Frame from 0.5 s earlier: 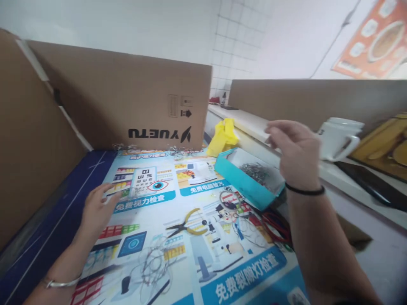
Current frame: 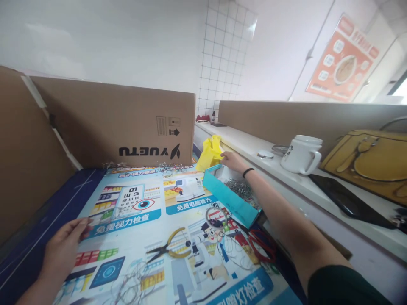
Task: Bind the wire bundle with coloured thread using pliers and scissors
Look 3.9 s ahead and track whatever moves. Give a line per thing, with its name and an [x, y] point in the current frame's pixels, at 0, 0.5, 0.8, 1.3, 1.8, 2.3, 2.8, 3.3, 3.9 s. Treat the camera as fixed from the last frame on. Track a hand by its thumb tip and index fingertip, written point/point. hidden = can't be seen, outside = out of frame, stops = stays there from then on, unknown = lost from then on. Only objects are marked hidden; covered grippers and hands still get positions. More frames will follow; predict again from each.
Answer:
yellow plastic bag: [211, 153] [211, 151] [211, 150] [209, 168] [211, 170] [203, 172] [203, 175] stops

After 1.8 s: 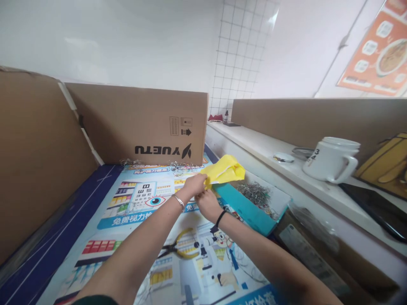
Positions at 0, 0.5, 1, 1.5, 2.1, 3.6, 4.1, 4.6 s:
yellow plastic bag: [223, 172] [214, 174] [215, 177] stops
coloured thread strands: hidden hidden [195, 175] [195, 175] [196, 183] [193, 177] [193, 207] [187, 215]
left hand: [208, 185]/[207, 180] [188, 175]/[188, 174] [187, 174]/[186, 174] [186, 174]/[185, 174] [190, 179]/[188, 179] unknown
right hand: [196, 201]/[197, 198] [206, 190]/[204, 189] unknown

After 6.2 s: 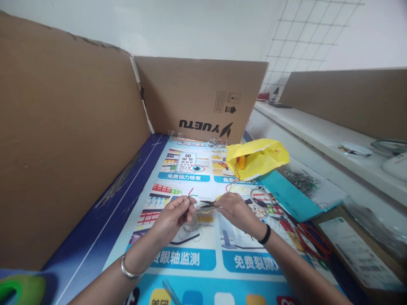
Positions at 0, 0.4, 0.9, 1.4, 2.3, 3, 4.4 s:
coloured thread strands: [203, 202] [212, 194] [206, 192] [199, 190] [183, 194] [184, 193] [195, 201]
left hand: [191, 200]/[195, 203] [184, 194]/[187, 197] [173, 188]/[177, 190] [170, 185]/[174, 188] [173, 186]/[177, 190] [187, 197]/[188, 208] [190, 202]/[193, 210]

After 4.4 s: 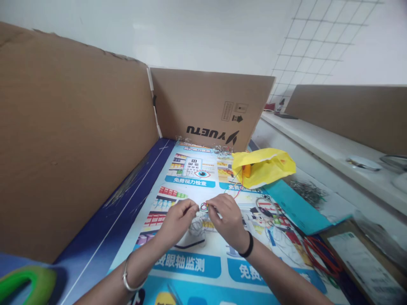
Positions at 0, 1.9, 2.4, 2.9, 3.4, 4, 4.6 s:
coloured thread strands: [203, 205] [224, 196] [208, 220] [210, 225] [212, 223] [212, 226] [210, 223]
left hand: [199, 206]/[201, 214] [206, 213]/[201, 223] [207, 216]/[208, 229] [209, 223]/[210, 234] [208, 223]/[207, 232] [211, 219]/[208, 229] [210, 218]/[206, 226]

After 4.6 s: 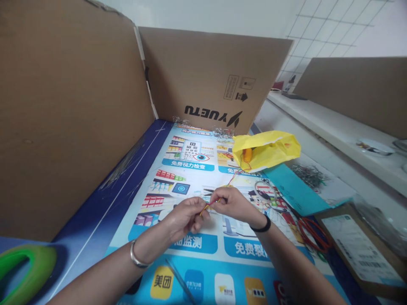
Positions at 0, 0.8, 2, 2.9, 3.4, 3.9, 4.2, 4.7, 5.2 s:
coloured thread strands: [207, 206] [217, 197] [217, 181] [219, 179] [225, 178] [224, 183] [226, 181] [225, 187] [223, 188]
red-handled scissors: [310, 232] [310, 232] [310, 232] [311, 229] [323, 241] [282, 235] [253, 231] [234, 218] [237, 215]
left hand: [208, 201]/[204, 208] [196, 207]/[195, 215] [213, 185]/[211, 190] [209, 178]/[207, 185] [213, 184]/[213, 187] [214, 188]/[212, 190] [218, 192]/[219, 186] [219, 197]/[216, 180] [213, 181]/[216, 187]
right hand: [212, 205]/[212, 206] [231, 190]/[230, 194] [226, 183]/[223, 174] [321, 237]/[311, 224] [317, 238]/[313, 236] unknown

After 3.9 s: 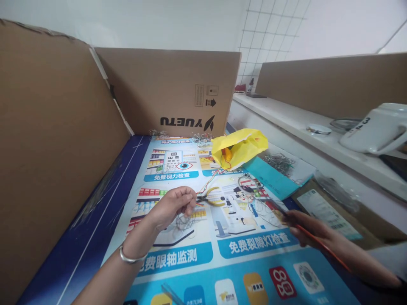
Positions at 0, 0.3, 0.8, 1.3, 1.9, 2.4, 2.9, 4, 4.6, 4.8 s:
coloured thread strands: [205, 188] [206, 186] [207, 192] [205, 193] [209, 192] [209, 194] [209, 194] [210, 199] [209, 201] [210, 198]
red-handled scissors: [266, 224] [240, 228] [221, 220] [223, 216] [224, 220] [223, 223] [223, 220] [224, 222] [225, 227] [225, 226]
left hand: [196, 195]/[195, 198] [200, 199]/[201, 192] [203, 203]/[198, 186] [194, 189]/[199, 194] [204, 205]/[200, 216] [207, 209]/[202, 218] [205, 212]/[202, 218] [208, 213]/[208, 217] [208, 217]/[206, 225] [208, 218]/[207, 224]

